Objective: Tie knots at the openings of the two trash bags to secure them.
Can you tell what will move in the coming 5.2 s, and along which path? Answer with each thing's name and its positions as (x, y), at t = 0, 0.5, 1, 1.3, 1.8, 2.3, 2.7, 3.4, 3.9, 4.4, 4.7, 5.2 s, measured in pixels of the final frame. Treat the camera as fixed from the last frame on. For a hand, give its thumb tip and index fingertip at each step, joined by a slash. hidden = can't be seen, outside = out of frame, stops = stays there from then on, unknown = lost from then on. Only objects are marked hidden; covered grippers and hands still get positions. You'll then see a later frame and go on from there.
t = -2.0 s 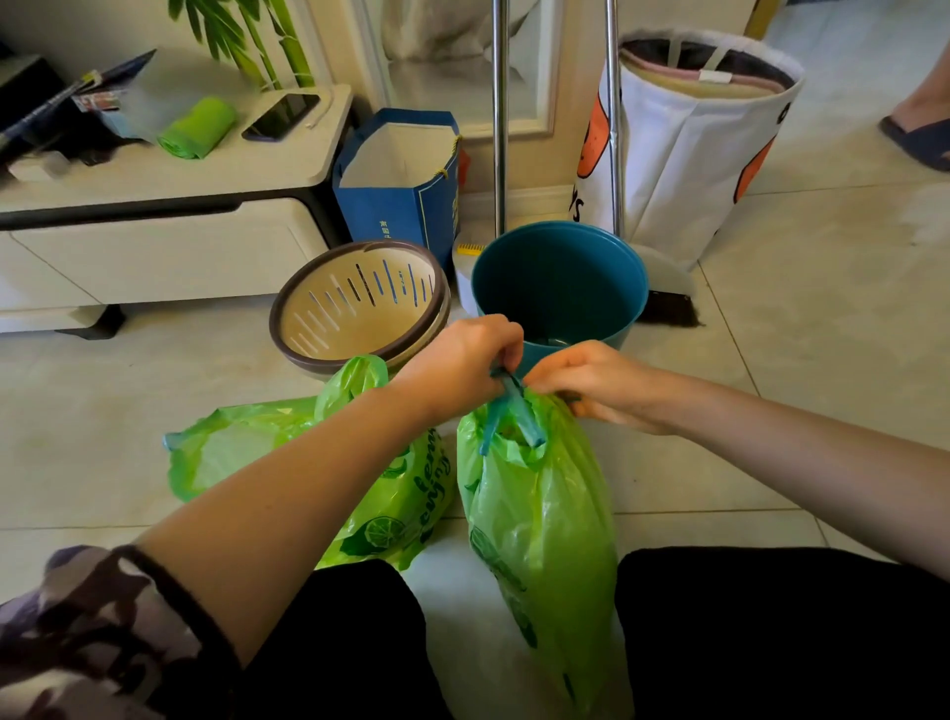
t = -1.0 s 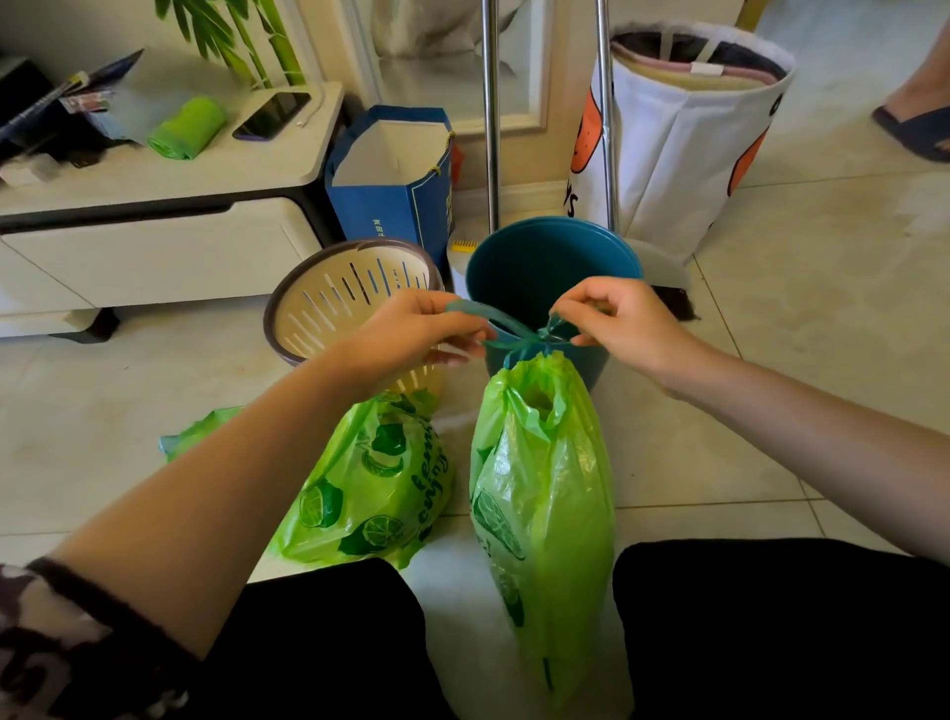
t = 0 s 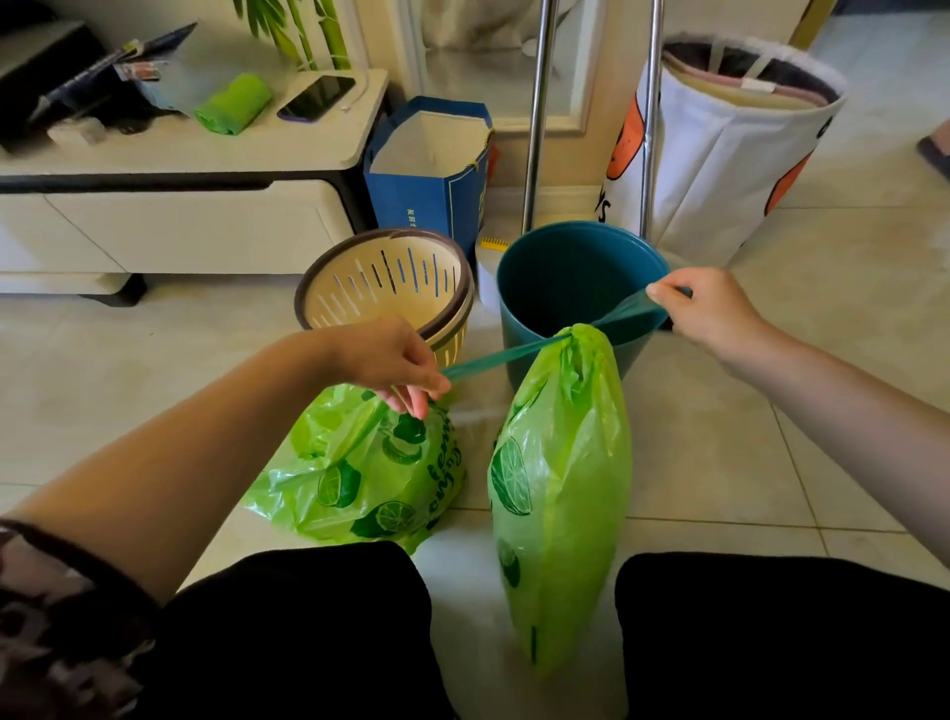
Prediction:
elongated green lime-print trash bag: (560, 490) (535, 498) (534, 490) stops
rounder green lime-print trash bag: (361, 463) (361, 463) (361, 463) (352, 457) (365, 456) (363, 453) (373, 444) (382, 433) (359, 428) (359, 428) (363, 428) (380, 432)
left hand: (449, 383)/(437, 398) (411, 423)/(412, 434) (278, 396)/(292, 403) (204, 405)/(211, 409) (216, 401)/(184, 400) (200, 386)/(199, 404) (210, 362)/(221, 385) (135, 377)/(138, 395) (197, 336)/(192, 347) (177, 301)/(176, 303) (184, 282)/(186, 274) (251, 303)/(254, 259)
right hand: (649, 284)/(642, 296) (597, 371)/(606, 391) (486, 332)/(509, 334) (382, 350)/(423, 376) (395, 369)/(404, 374) (400, 374)/(391, 362) (424, 343)/(428, 331) (498, 301)/(498, 311) (391, 246)/(374, 235) (366, 253)/(345, 239) (342, 265)/(320, 252) (310, 286)/(294, 260)

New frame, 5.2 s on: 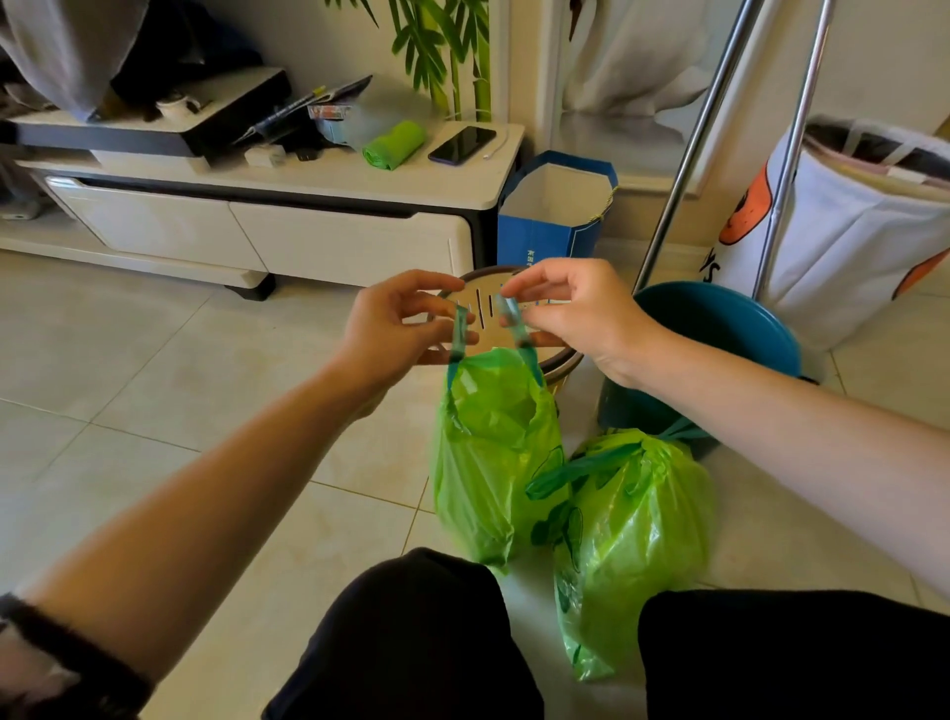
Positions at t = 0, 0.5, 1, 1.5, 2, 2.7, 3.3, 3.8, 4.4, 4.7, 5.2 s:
rounder green lime-print trash bag: (497, 453) (500, 459) (496, 475) (500, 475) (496, 477) (497, 481) (490, 470) (491, 476) stops
left hand: (452, 325)/(462, 289) (500, 349)/(498, 312) (555, 397)/(527, 361) (529, 382)/(532, 402) (516, 396)/(518, 410) (501, 385)/(518, 395) (463, 374)/(480, 386) (493, 406)/(505, 413) (502, 370)/(509, 399) (481, 359)/(498, 376) (482, 390)/(484, 399)
right hand: (505, 318)/(502, 295) (489, 339)/(493, 305) (483, 345)/(466, 321) (500, 270)/(489, 244) (518, 270)/(513, 246) (496, 387)/(496, 372) (520, 367)/(523, 369) (492, 367)/(492, 369) (512, 366)/(505, 376) (495, 375)/(503, 398) (479, 417)/(469, 390)

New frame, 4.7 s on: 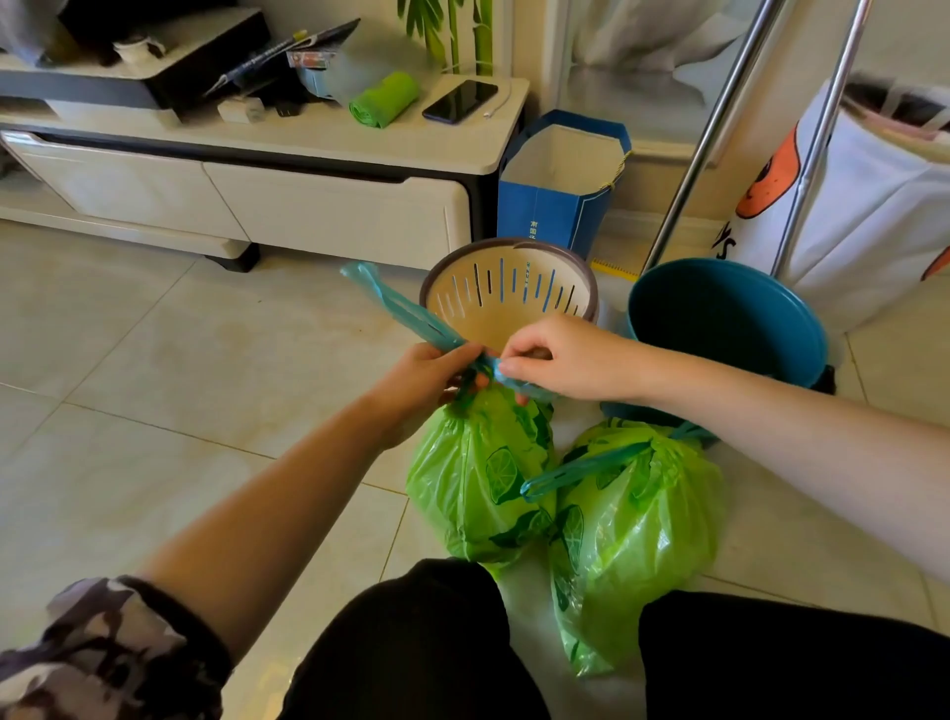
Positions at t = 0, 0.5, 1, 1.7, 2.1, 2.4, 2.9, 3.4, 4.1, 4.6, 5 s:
left hand: (478, 344)/(497, 364) (479, 381)/(481, 390) (469, 379)/(453, 371) (471, 379)/(459, 377) (464, 377)/(471, 374) (434, 358)/(446, 361) (427, 411)/(433, 421) (414, 422)/(419, 430) (440, 334)/(448, 340) (504, 340)/(523, 360) (506, 325)/(524, 336)
right hand: (494, 365)/(503, 391) (475, 409)/(464, 378) (476, 393)/(473, 406) (483, 377)/(480, 371) (486, 342)/(479, 339) (495, 342)/(493, 344) (526, 378)/(526, 382) (538, 372)/(541, 377) (553, 330)/(559, 342) (528, 316)/(524, 324) (544, 370)/(526, 353)

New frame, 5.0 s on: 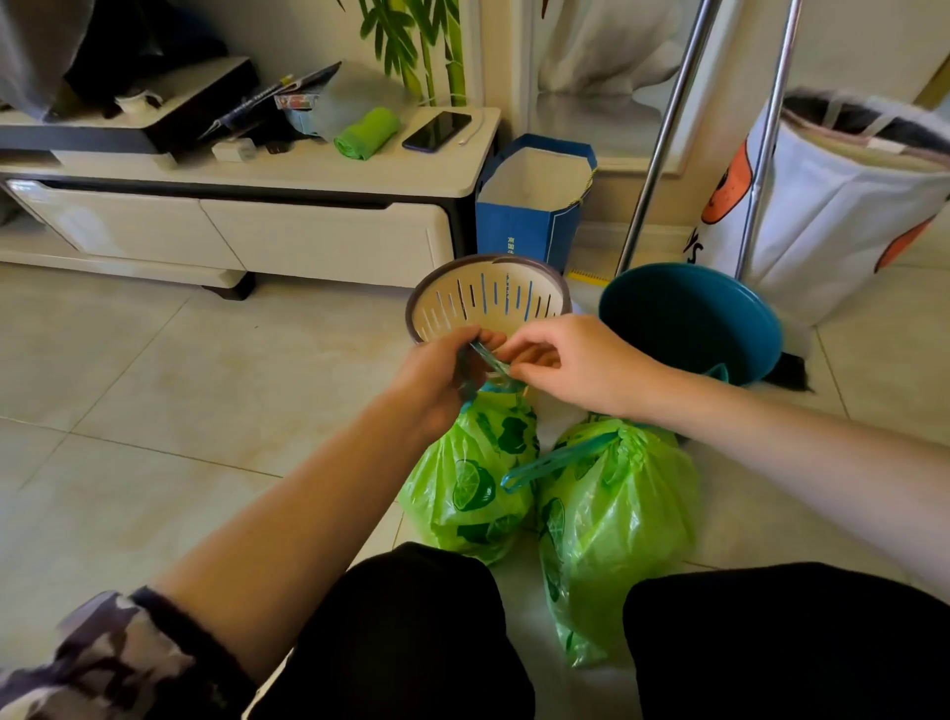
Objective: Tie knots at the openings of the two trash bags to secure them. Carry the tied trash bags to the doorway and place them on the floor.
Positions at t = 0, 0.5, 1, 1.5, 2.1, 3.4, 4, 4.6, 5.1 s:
elongated green lime-print trash bag: (617, 523) (621, 528) (620, 528) (612, 540) (614, 508) (871, 510) hidden hidden hidden
rounder green lime-print trash bag: (472, 475) (481, 479) (480, 483) (469, 488) (477, 466) (856, 16) hidden hidden hidden
left hand: (477, 331)/(492, 341) (494, 337)/(498, 340) (494, 345)/(498, 347) (507, 405)/(514, 389) (525, 344)/(526, 354) (831, 25)/(884, 17) unknown
right hand: (509, 368)/(494, 355) (712, 370)/(741, 386) (649, 371)/(656, 380) (553, 482)/(556, 459) (570, 339)/(589, 340) outside unknown

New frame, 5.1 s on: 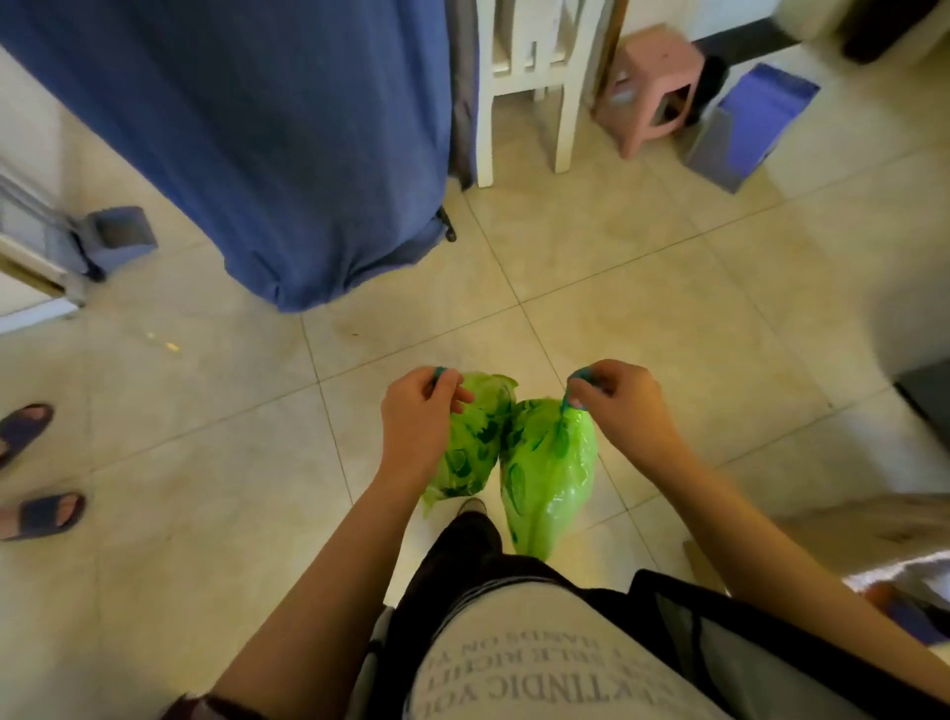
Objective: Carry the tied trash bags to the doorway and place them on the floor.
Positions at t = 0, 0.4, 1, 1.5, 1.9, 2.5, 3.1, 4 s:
elongated green lime-print trash bag: (548, 469) (655, 308) (898, 130) outside outside outside outside outside
rounder green lime-print trash bag: (469, 435) (594, 259) (857, 75) outside outside outside outside outside
left hand: (450, 373)/(465, 387) (608, 195)/(611, 219) (873, 23)/(875, 36) outside outside outside outside outside
right hand: (576, 386)/(568, 390) (743, 238)/(732, 240) outside outside outside outside outside outside

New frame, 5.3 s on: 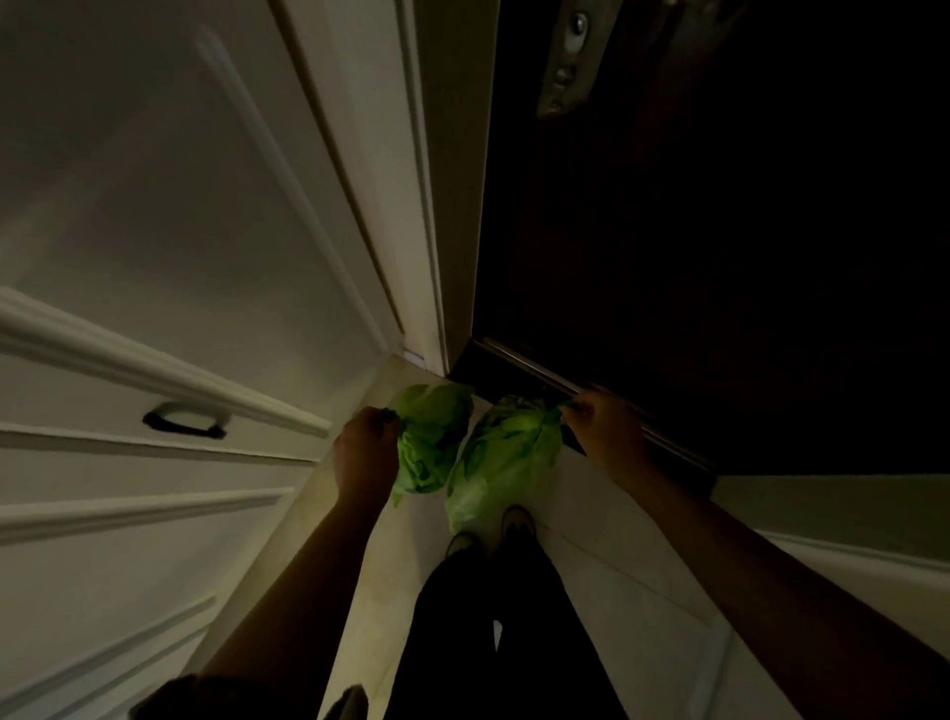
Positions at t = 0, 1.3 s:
elongated green lime-print trash bag: (505, 463) (474, 360)
rounder green lime-print trash bag: (429, 438) (413, 369)
left hand: (395, 419)/(391, 418) (388, 333)/(381, 328)
right hand: (565, 408)/(570, 410) (484, 290)/(488, 293)

